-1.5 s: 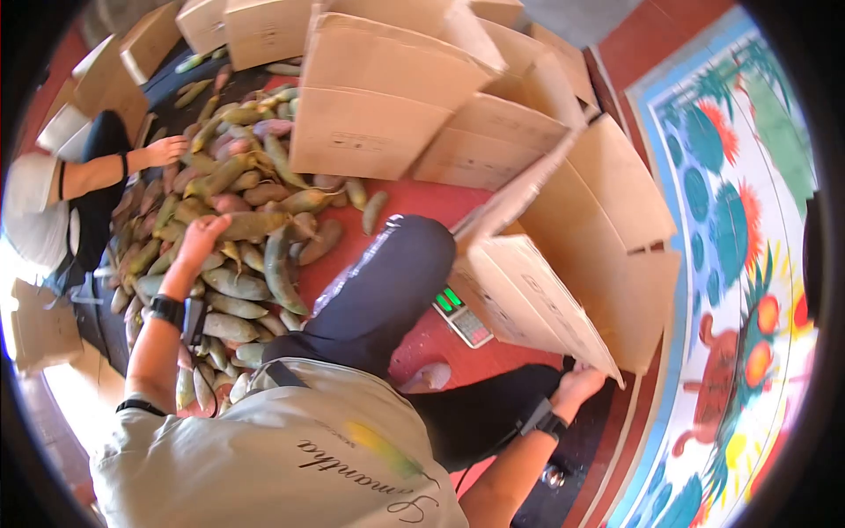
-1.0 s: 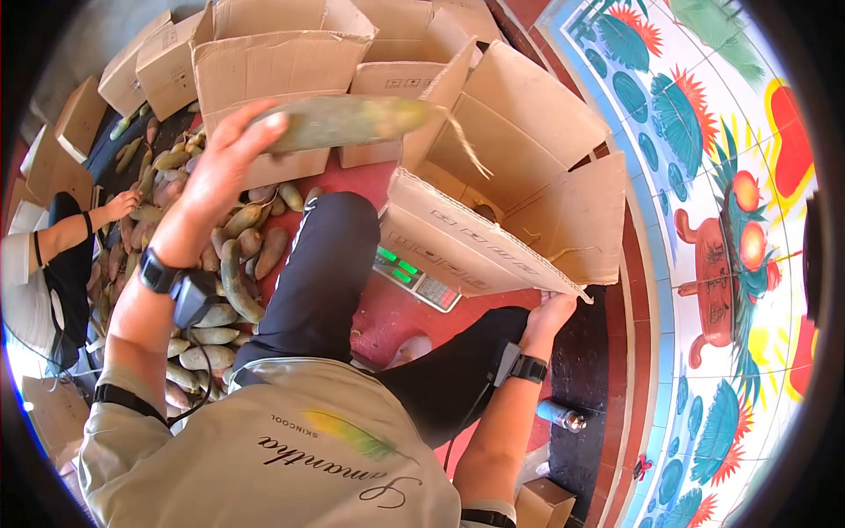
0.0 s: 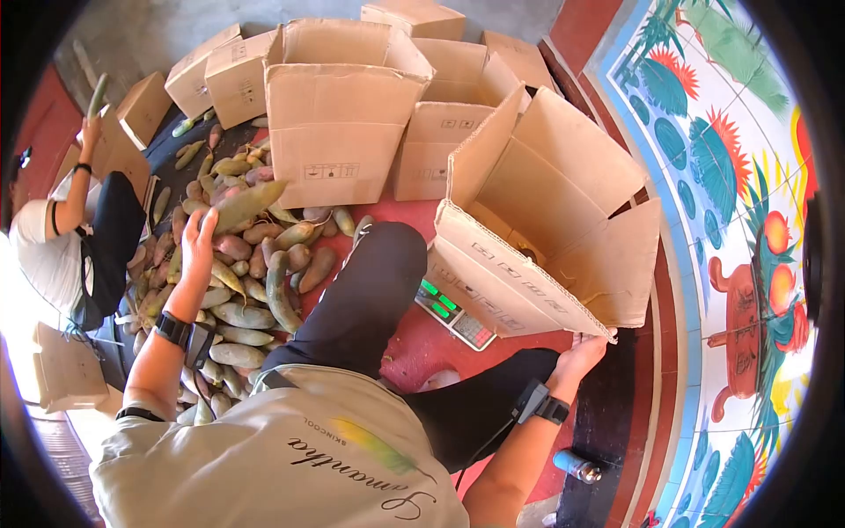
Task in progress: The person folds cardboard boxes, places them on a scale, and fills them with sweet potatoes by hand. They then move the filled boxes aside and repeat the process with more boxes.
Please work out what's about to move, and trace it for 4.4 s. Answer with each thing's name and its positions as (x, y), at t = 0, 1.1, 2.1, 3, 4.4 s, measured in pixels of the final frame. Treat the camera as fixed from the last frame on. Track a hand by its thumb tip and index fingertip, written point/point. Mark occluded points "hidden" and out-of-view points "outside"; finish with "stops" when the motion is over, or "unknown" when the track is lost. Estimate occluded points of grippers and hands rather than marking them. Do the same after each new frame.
open cardboard box of sweet potatoes: (539, 231) (539, 231) (553, 227) (592, 437) (548, 498)
left hand: (215, 217)/(215, 211) (327, 204)/(333, 209) (478, 159)/(460, 163) (584, 389)/(573, 374) (451, 244)/(454, 239)
right hand: (613, 327)/(602, 313) (650, 333)/(629, 315) (631, 296)/(628, 309) outside (572, 346)/(569, 356)

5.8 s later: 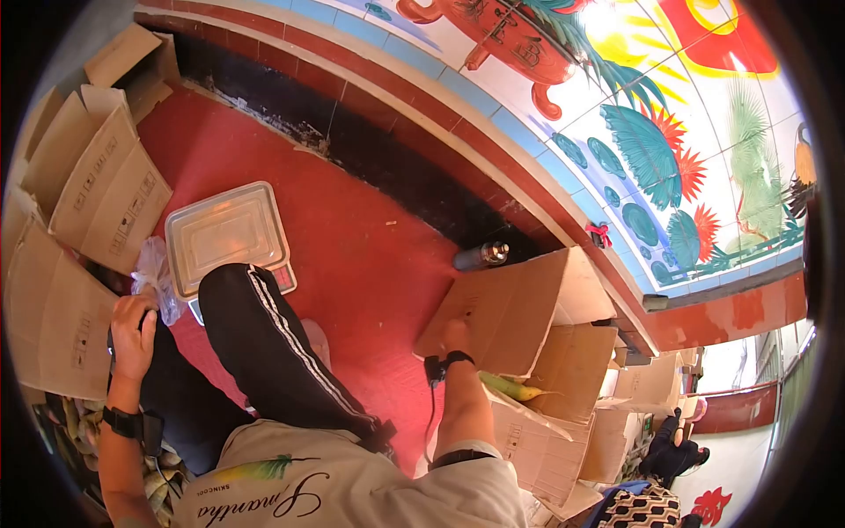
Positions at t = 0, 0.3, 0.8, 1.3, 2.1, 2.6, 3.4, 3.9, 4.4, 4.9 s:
empty open cardboard box: (570, 455) (570, 455) (570, 455) (557, 462) (589, 454) (686, 432) (67, 159) (90, 184) (103, 208) (136, 197)
left hand: (152, 312)/(148, 312) (158, 309)/(154, 308) (170, 295)/(166, 293) (169, 300)/(165, 300) (161, 300)/(159, 296) (156, 308)/(154, 307) (128, 326)/(119, 319) (113, 329)/(90, 302) (116, 325)/(89, 298) (121, 320)/(80, 291)
right hand: (447, 329)/(449, 329) (453, 327)/(456, 324) (495, 347)/(501, 343) (571, 450)/(584, 450) (646, 468)/(640, 475) (746, 417)/(748, 419) unknown

